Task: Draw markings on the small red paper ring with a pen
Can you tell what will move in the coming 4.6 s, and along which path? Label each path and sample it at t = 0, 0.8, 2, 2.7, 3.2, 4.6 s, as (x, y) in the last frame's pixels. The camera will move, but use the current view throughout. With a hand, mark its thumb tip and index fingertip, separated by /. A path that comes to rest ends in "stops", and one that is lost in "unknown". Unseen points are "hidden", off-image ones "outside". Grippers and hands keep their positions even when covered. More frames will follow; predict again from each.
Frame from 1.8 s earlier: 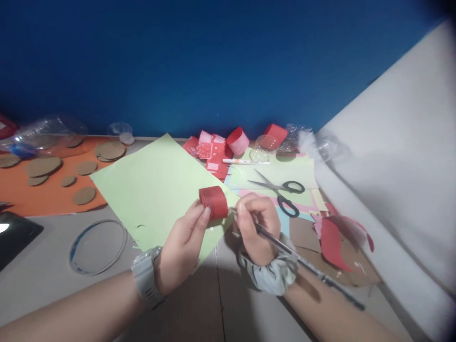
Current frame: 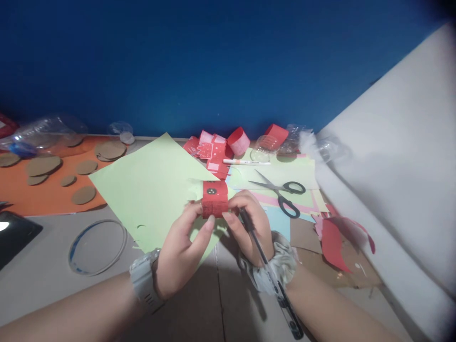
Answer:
black and clear pen: (266, 264) (274, 265) (295, 250) (294, 246) (294, 247) (298, 249)
left hand: (212, 215)/(220, 210) (214, 209)/(222, 213) (214, 215)/(218, 227) (213, 214)/(218, 226) stops
right hand: (223, 211)/(224, 213) (237, 202)/(232, 200) (228, 208)/(235, 219) (228, 207)/(235, 218) (228, 208)/(236, 218) (225, 213)/(235, 224)

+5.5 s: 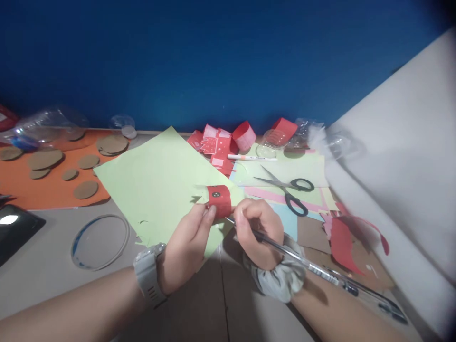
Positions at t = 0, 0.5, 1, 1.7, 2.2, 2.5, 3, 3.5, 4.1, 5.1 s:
black and clear pen: (312, 267) (310, 254) (309, 247) (310, 246) (311, 250) (312, 252) (314, 258) (316, 258) (315, 274) (310, 251)
left hand: (216, 207)/(215, 226) (221, 211)/(230, 219) (221, 211)/(232, 215) (219, 212)/(227, 222) (220, 212)/(228, 224) (220, 212)/(226, 227) (219, 211)/(228, 224) (219, 210)/(229, 222) (218, 207)/(223, 221) (217, 209)/(222, 225)
right hand: (236, 215)/(245, 227) (236, 211)/(243, 221) (233, 210)/(240, 219) (232, 209)/(240, 220) (230, 213)/(238, 224) (230, 215)/(239, 226) (230, 215)/(238, 227) (229, 216)/(239, 230) (233, 221)/(246, 235) (229, 211)/(238, 223)

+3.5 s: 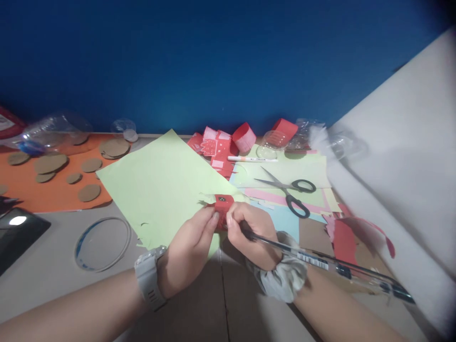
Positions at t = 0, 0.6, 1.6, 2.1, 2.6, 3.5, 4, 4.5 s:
black and clear pen: (316, 261) (314, 278) (310, 254) (310, 256) (308, 257) (313, 263) (310, 265) (311, 267)
left hand: (219, 212)/(229, 224) (218, 210)/(223, 224) (217, 211)/(222, 227) stops

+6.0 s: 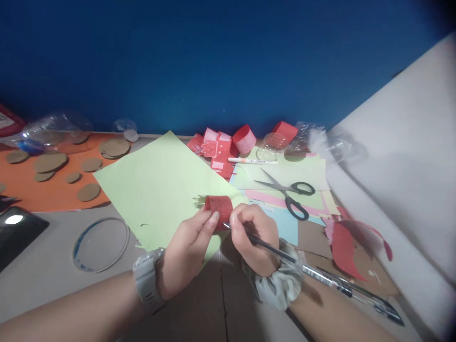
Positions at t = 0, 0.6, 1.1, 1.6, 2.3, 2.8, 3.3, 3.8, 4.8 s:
black and clear pen: (311, 272) (310, 266) (313, 264) (310, 267) (310, 269) (313, 285) (309, 267) (311, 259) (309, 259)
right hand: (230, 220)/(238, 232) (229, 216)/(237, 227) (228, 217)/(238, 230) (228, 217)/(237, 229) (228, 219)/(237, 232) (234, 224)/(245, 240) (232, 215)/(239, 227) stops

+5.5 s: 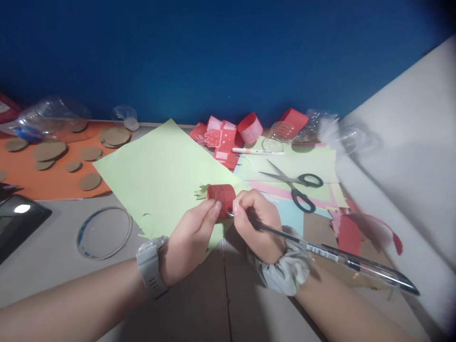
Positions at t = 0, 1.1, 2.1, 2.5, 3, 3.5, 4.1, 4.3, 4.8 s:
black and clear pen: (322, 253) (318, 257) (317, 258) (327, 277) (330, 279) (330, 284) (320, 258) (319, 258) (320, 254)
left hand: (222, 202)/(225, 222) (221, 202)/(220, 221) (221, 201)/(224, 219) (224, 200)/(235, 205) (226, 204)/(231, 218) (224, 203)/(229, 219) (227, 205)/(230, 221) (226, 205)/(228, 221) (225, 204)/(224, 223)
right hand: (233, 206)/(243, 220) (229, 212)/(241, 224) (228, 212)/(240, 224) (243, 216)/(252, 232) (242, 216)/(253, 232) (240, 219)/(252, 234) (239, 205)/(245, 217) stops

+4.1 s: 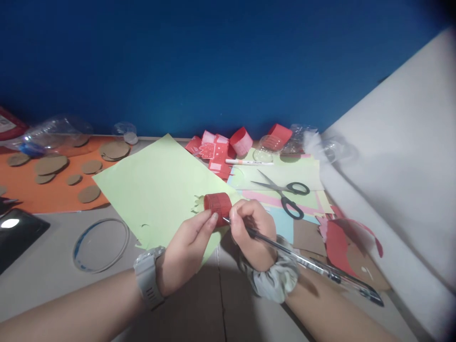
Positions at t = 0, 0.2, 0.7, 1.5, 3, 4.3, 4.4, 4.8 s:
black and clear pen: (302, 261) (302, 262) (303, 258) (307, 256) (311, 271) (304, 281) stops
right hand: (231, 214)/(236, 225) (231, 212)/(236, 224) (232, 211)/(238, 224) (229, 213)/(237, 226) (234, 220)/(242, 235) (231, 224)/(240, 239) (231, 224)/(240, 239) (230, 223)/(236, 235)

